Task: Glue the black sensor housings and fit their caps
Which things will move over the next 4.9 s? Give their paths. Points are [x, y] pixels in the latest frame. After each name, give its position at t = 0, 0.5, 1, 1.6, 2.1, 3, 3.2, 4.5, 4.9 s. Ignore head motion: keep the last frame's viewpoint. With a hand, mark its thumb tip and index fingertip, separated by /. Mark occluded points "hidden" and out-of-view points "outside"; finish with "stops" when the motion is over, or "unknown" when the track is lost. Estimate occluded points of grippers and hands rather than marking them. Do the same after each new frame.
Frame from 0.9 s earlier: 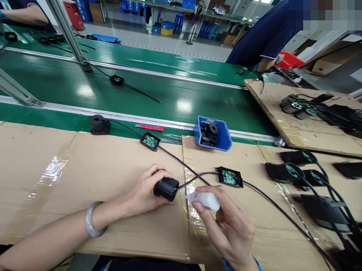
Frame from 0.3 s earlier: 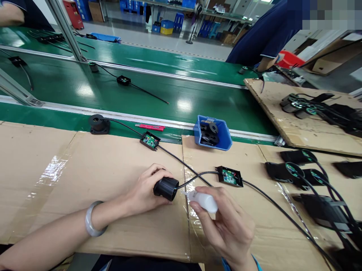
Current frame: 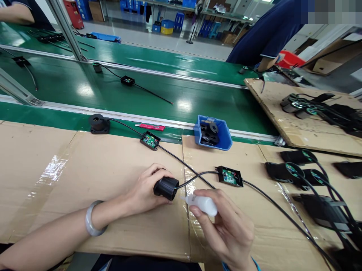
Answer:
black sensor housing with cable: [166, 188] [166, 188] [167, 189] [173, 203] [172, 204] [172, 203] [172, 203] [162, 178] [161, 173]
white glue bottle: [203, 204] [204, 204] [237, 207] [208, 211] [204, 211] [203, 206] [201, 204] [192, 128] [174, 125]
left hand: [171, 200]/[174, 180] [170, 199]/[175, 180] [175, 207]/[177, 182] [179, 228]/[178, 196] [178, 229]/[178, 197] [178, 227]/[178, 197] [177, 226]/[177, 196] [168, 191]/[165, 172] [167, 184]/[163, 167]
right hand: [195, 203]/[195, 198] [196, 203]/[196, 199] [232, 209]/[225, 197] [200, 208]/[200, 199] [195, 210]/[195, 200] [194, 205]/[194, 197] [192, 203]/[192, 195] [183, 127]/[188, 124] [168, 124]/[170, 122]

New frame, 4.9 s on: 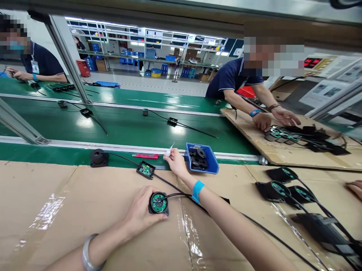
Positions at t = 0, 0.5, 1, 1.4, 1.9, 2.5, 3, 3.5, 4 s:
round black cap: hidden [200, 151] [172, 188] [160, 201] stops
left hand: [165, 216]/[161, 196] [165, 213]/[160, 194] [158, 199]/[165, 182] [156, 203]/[165, 189] [156, 203]/[164, 198] [161, 206]/[167, 203] [158, 204]/[166, 203] [164, 211]/[165, 210] [158, 193]/[163, 192]
right hand: [162, 153]/[164, 151] [193, 150]/[195, 147] [175, 190]/[173, 177] [166, 212]/[169, 190] [172, 206]/[172, 201] [175, 205]/[173, 199] [178, 206]/[172, 200] [179, 209]/[168, 211] [169, 212]/[162, 208]

